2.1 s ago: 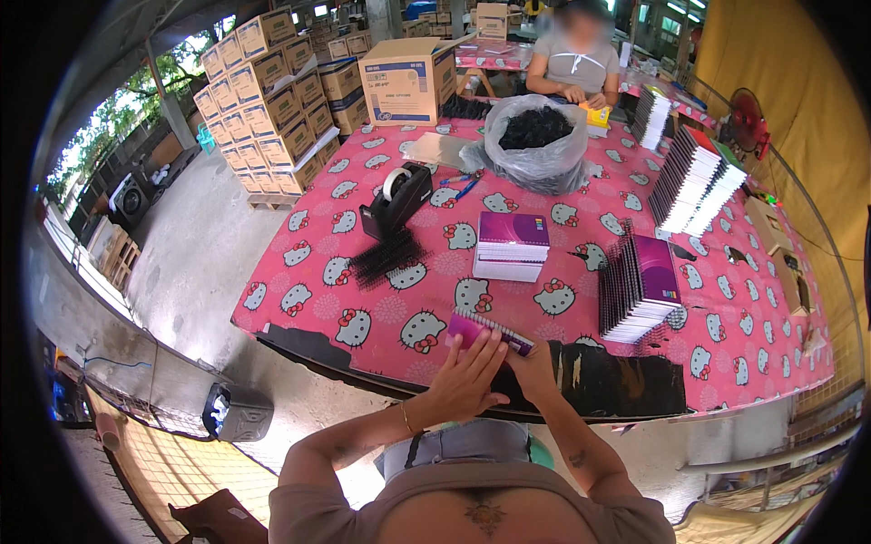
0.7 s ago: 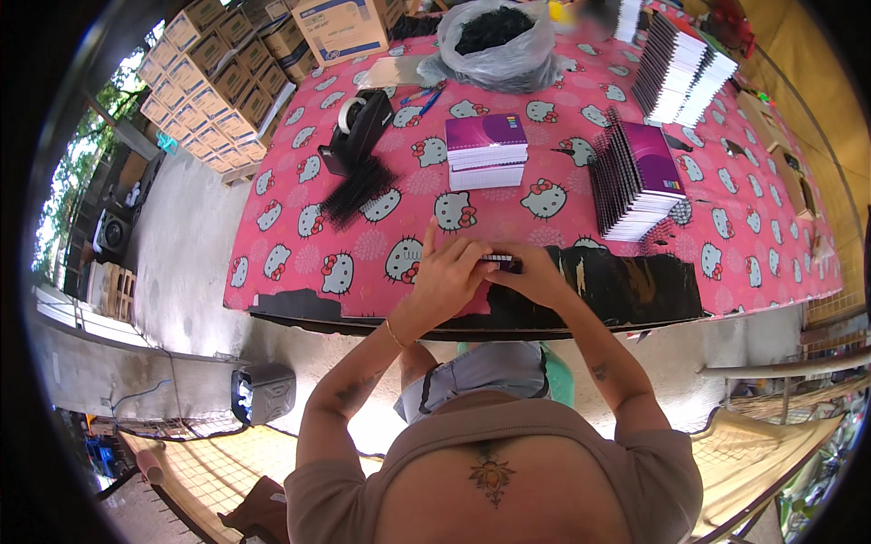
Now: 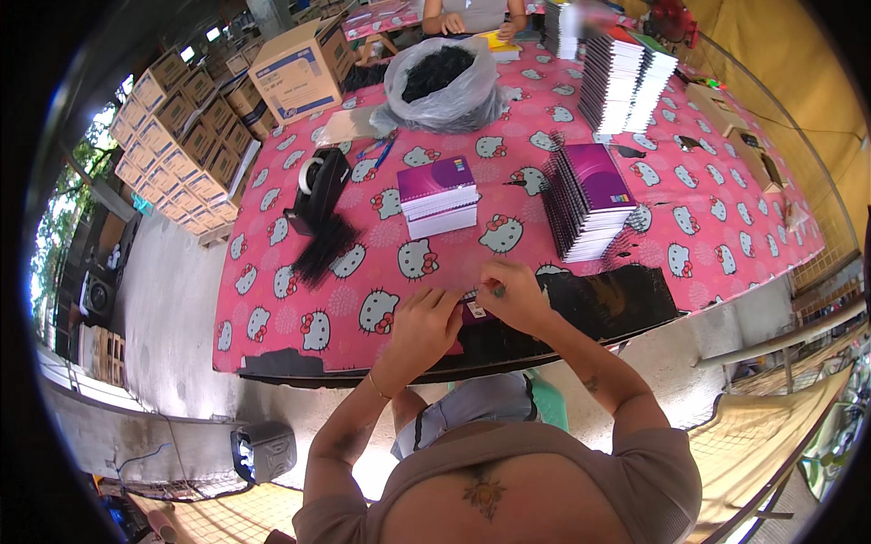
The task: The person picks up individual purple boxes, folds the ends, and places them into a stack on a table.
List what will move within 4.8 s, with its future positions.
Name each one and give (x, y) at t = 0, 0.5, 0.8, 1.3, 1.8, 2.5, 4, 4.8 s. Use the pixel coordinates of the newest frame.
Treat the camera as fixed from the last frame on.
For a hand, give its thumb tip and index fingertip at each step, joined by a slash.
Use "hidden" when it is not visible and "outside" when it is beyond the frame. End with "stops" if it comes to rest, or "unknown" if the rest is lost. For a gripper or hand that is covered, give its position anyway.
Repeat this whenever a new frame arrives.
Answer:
purple spiral notebook: (474, 306) (607, 164) (598, 172) stops
purple spiral notebook: (435, 178) (435, 178) (438, 177) (490, 284) (466, 297) stops
left hand: (462, 308)/(457, 293) (480, 228)/(481, 207) (442, 199)/(439, 182) (460, 279)/(468, 260) (360, 249)/(353, 245) (402, 305)/(401, 295) (410, 295)/(407, 286) (427, 302)/(417, 276)
right hand: (481, 290)/(481, 279) (617, 163)/(618, 148) (609, 170)/(619, 156) (496, 285)/(501, 246) (473, 303)/(466, 288) (464, 301)/(458, 289) (464, 299)/(459, 286) (464, 305)/(461, 295)

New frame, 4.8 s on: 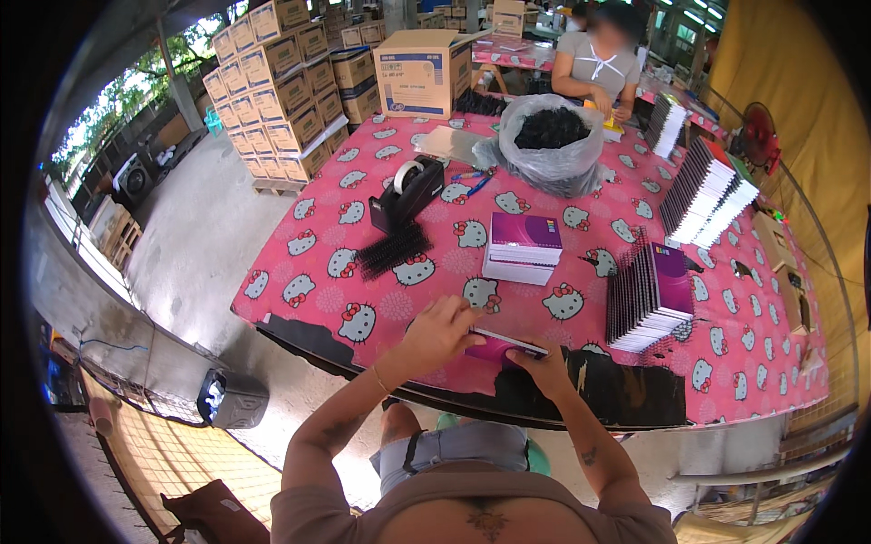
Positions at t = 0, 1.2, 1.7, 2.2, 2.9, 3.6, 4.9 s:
purple spiral notebook: (505, 347) (507, 346) (512, 350) (497, 354) (498, 361) (515, 367) (673, 274)
black spiral binding coil: (460, 326) (470, 317) (461, 306) (451, 331) (496, 352) (513, 362) hidden
left hand: (479, 339)/(478, 312) (491, 376)/(479, 329) (499, 372)/(489, 319) (506, 381)/(497, 328) (509, 372)/(510, 342) (508, 369)/(515, 353) (666, 269)/(666, 245)
right hand: (509, 354)/(508, 343) (508, 352)/(508, 339) (500, 360)/(499, 346) (493, 361)/(490, 347) (493, 372)/(494, 355) (527, 367)/(528, 361) (666, 275)/(675, 266)

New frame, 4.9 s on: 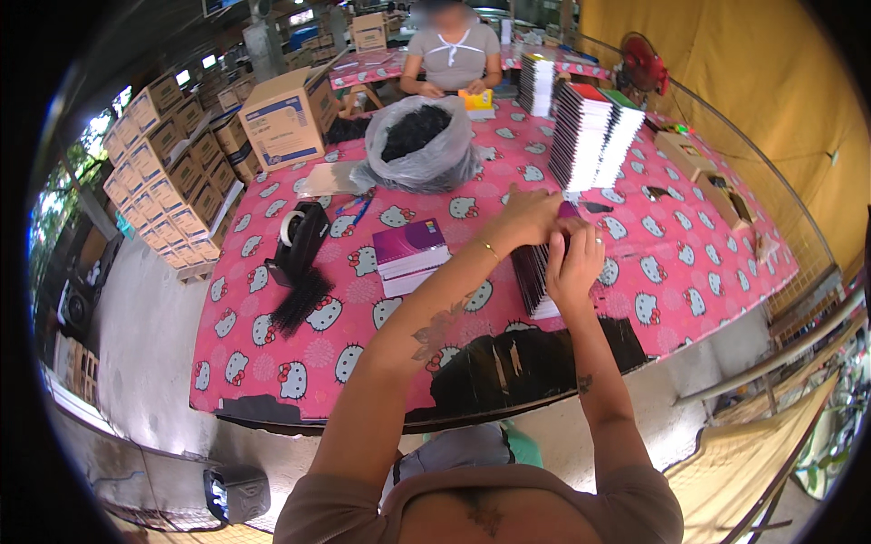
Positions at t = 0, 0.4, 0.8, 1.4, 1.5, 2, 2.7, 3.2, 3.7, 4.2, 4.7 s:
purple spiral notebook: (408, 241) (408, 241) (402, 244) (433, 350) (433, 355) stops
black spiral binding coil: hidden hidden hidden hidden hidden hidden (380, 343) (352, 347) (360, 356) (377, 360) (377, 360)
left hand: (564, 225)/(558, 202) (566, 213)/(552, 213) (418, 270)/(418, 251) (426, 350)/(412, 325) (415, 349)/(404, 328) (317, 310)/(311, 298) (380, 352)/(375, 330) (366, 356)/(360, 339) (381, 362)/(376, 351) stops
right hand: (557, 233)/(564, 221) (551, 235)/(559, 234) (499, 274)/(511, 256) (456, 356)/(461, 342) (454, 357)/(455, 346) (454, 360)/(446, 347) (450, 365)/(444, 354) stops

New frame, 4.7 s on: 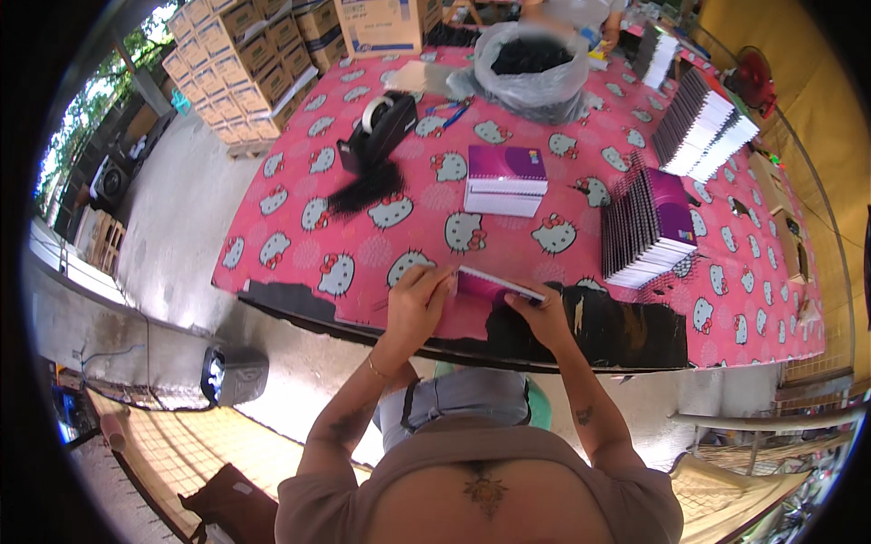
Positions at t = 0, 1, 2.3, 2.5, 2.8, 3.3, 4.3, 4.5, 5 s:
purple spiral notebook: (498, 288) (496, 293) (496, 294) (496, 298) (493, 302) (495, 305) (502, 296) (494, 306) (506, 285)
black spiral binding coil: (441, 275) (440, 277) (442, 271) (445, 273) (449, 280) (451, 289) (459, 271) (481, 286) (488, 271)
left hand: (448, 280)/(448, 268) (454, 290)/(456, 272) (462, 286)/(465, 273) (457, 286)/(460, 277) (461, 292)/(466, 278) (468, 302)/(469, 287) (491, 309)/(479, 249) (496, 321)/(491, 258) (518, 316)/(514, 262)
right hand: (508, 299)/(505, 283) (506, 303)/(501, 286) (504, 301)/(501, 285) (505, 302)/(500, 285) (501, 307)/(498, 288) (503, 310)/(499, 292) (500, 306)/(497, 289) (492, 308)/(488, 295) (507, 288)/(505, 266)

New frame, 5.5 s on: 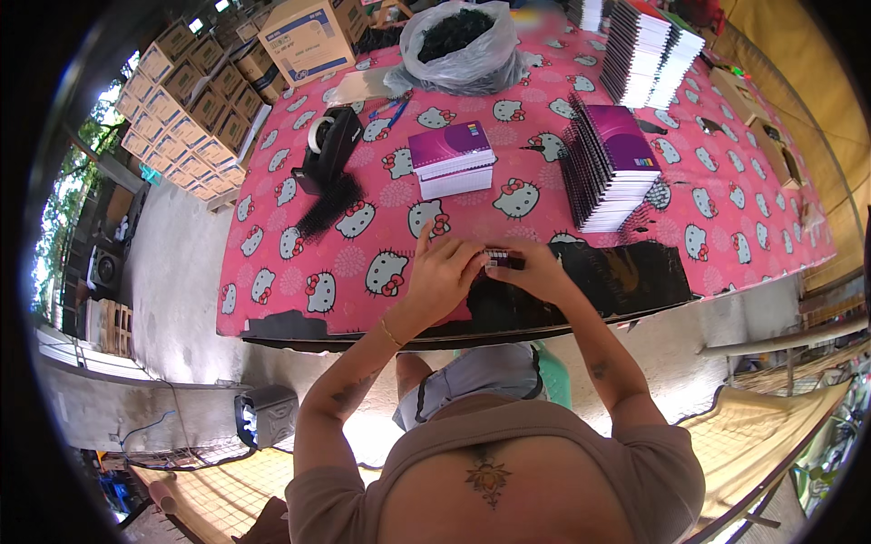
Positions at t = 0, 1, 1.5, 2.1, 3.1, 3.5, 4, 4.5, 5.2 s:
purple spiral notebook: (490, 258) (544, 189) (626, 139) stops
purple spiral notebook: (449, 143) (449, 143) (457, 138) (508, 254) (489, 261) (485, 256) stops
black spiral binding coil: (485, 252) (576, 187) hidden hidden hidden hidden hidden hidden hidden
black spiral binding coil: hidden hidden hidden hidden hidden (354, 221) (412, 258) (415, 240) (423, 246)
left hand: (484, 259)/(482, 248) (543, 209)/(550, 183) (459, 164)/(461, 144) (478, 249)/(494, 227) (347, 214)/(342, 211) (369, 222)/(364, 209) (425, 258)/(424, 246) (425, 234)/(426, 240) (444, 256)/(441, 234)
right hand: (493, 267)/(488, 243) (556, 222)/(568, 185) (644, 143)/(649, 129) (512, 258)/(517, 232) (498, 267)/(493, 252) (492, 264)/(487, 251) stops

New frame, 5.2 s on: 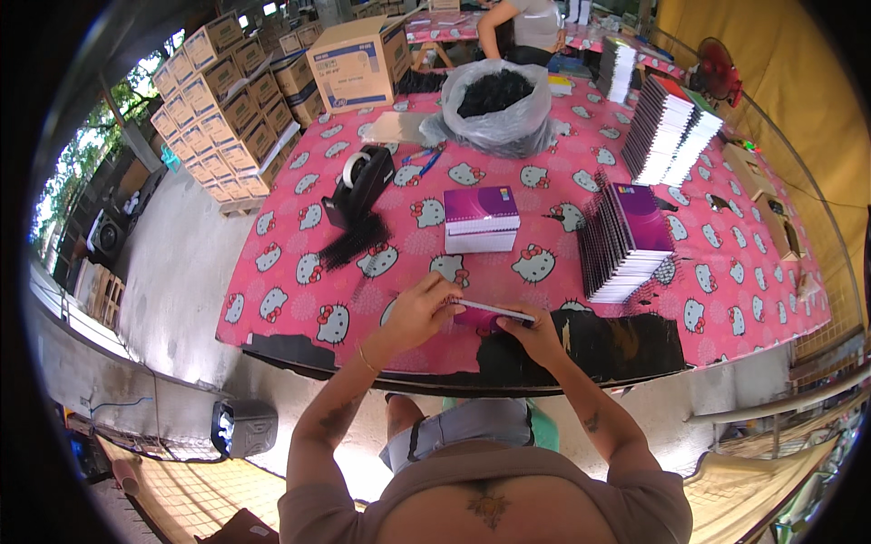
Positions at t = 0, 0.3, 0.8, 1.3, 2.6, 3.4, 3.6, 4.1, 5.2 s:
purple spiral notebook: (491, 316) (495, 314) (488, 326) (486, 337) (487, 311) (481, 311) (484, 312) (503, 325) (521, 302)
black spiral binding coil: (441, 298) (450, 285) (454, 307) (459, 317) (477, 297) (479, 301) (484, 303) (501, 320) (519, 298)
left hand: (460, 310)/(460, 289) (477, 332)/(458, 288) (466, 319)/(469, 303) (468, 327)/(467, 305) (502, 360)/(485, 309) (507, 371)/(498, 318) (514, 357)/(504, 303) (502, 319)/(501, 309) (504, 310)/(510, 298)
right hand: (500, 322)/(496, 308) (500, 319)/(499, 304) (496, 330)/(491, 313) (494, 336)/(489, 322) (491, 323)/(494, 296) (493, 326)/(490, 311) (495, 327)/(492, 312) (510, 330)/(512, 313) (532, 308)/(543, 286)

